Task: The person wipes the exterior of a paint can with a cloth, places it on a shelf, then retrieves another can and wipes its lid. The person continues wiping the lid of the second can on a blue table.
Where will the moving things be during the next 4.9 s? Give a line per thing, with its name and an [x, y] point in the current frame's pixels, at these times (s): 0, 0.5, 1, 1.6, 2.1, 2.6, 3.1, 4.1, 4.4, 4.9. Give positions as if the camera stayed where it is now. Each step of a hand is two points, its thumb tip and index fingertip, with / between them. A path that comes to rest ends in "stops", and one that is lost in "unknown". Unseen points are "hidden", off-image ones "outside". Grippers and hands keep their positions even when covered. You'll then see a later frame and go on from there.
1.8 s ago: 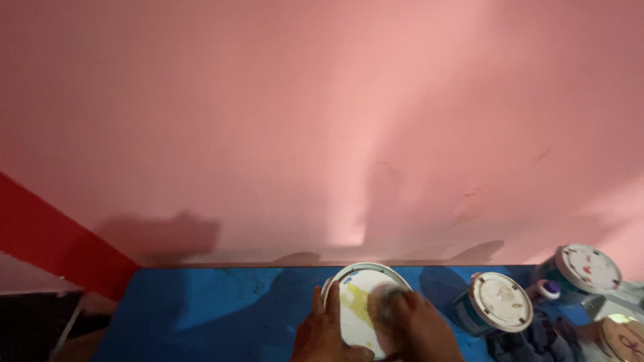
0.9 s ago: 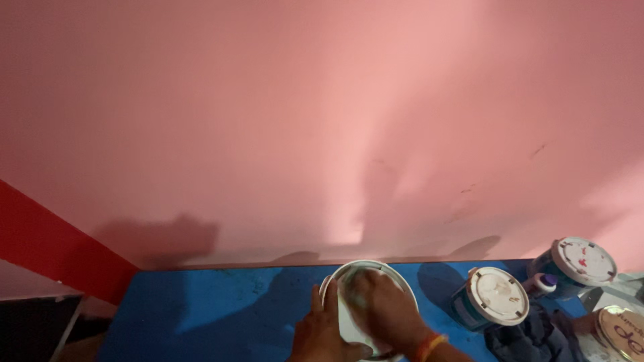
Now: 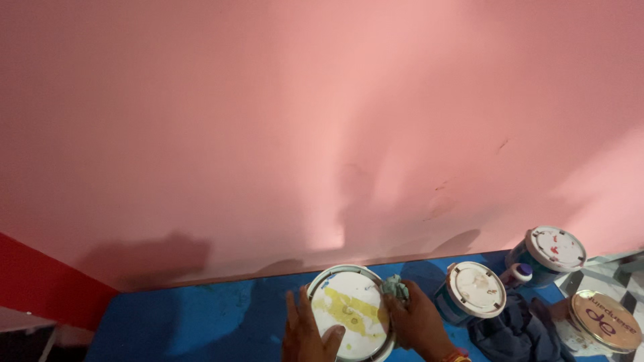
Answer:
light green wiping cloth: [395, 295] [402, 307] [405, 310] [406, 314] [394, 297] [398, 315] [395, 311] stops
left hand: [342, 330]/[301, 288] [369, 352]/[337, 293] [368, 354]/[337, 294] [366, 354]/[336, 295] [367, 356]/[335, 296] [356, 356]/[348, 296] [352, 333]/[353, 297] [353, 328]/[352, 289] [367, 350]/[352, 292] [371, 361]/[353, 293]
right hand: [389, 296]/[395, 288] [399, 294]/[392, 297] [403, 295]/[398, 297] [406, 301]/[403, 298] [386, 287]/[387, 282] [392, 310]/[401, 308] [392, 298]/[387, 298] [390, 298]/[391, 294] [393, 300]/[394, 294] [393, 297]/[388, 298]

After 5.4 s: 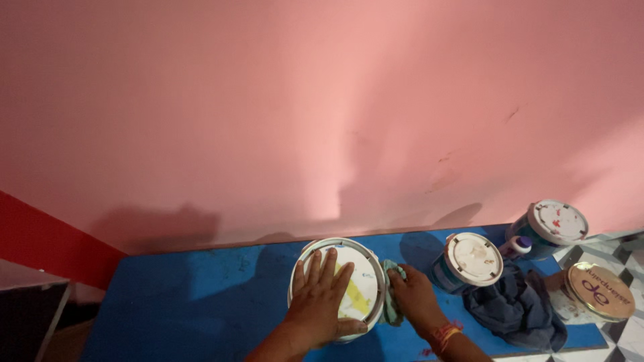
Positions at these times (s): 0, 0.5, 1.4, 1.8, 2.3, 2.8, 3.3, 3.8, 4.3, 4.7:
light green wiping cloth: [391, 290] [388, 277] [389, 282] [387, 259] [372, 251] [381, 252] [387, 278] [387, 276] [390, 282] [390, 276]
left hand: [364, 331]/[349, 264] [363, 332]/[345, 265] [363, 329]/[347, 264] [367, 328]/[347, 263] [348, 326]/[352, 263] [373, 332]/[355, 261] [352, 327]/[366, 273] [374, 329]/[358, 261] stops
right hand: [390, 271]/[385, 270] [388, 267]/[385, 265] [388, 265]/[384, 263] [387, 250]/[389, 243] [370, 250]/[376, 249] [375, 256]/[382, 242] [382, 272]/[390, 276] [388, 264]/[390, 262] stops

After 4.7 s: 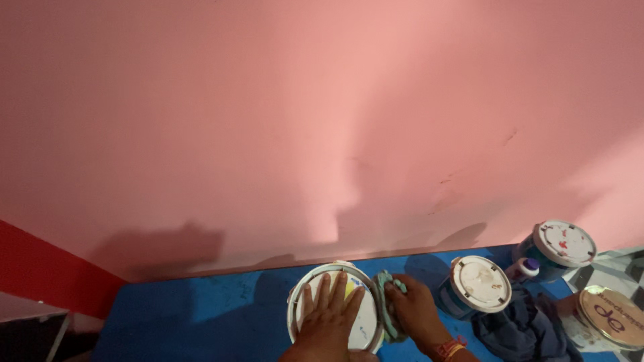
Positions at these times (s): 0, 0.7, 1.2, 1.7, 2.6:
light green wiping cloth: [386, 302] [382, 297] [385, 302] [372, 281] [386, 302]
right hand: [387, 288]/[383, 286] [384, 285]/[381, 284] [384, 285]/[379, 286] [369, 278]/[376, 266] [381, 288]/[387, 287]

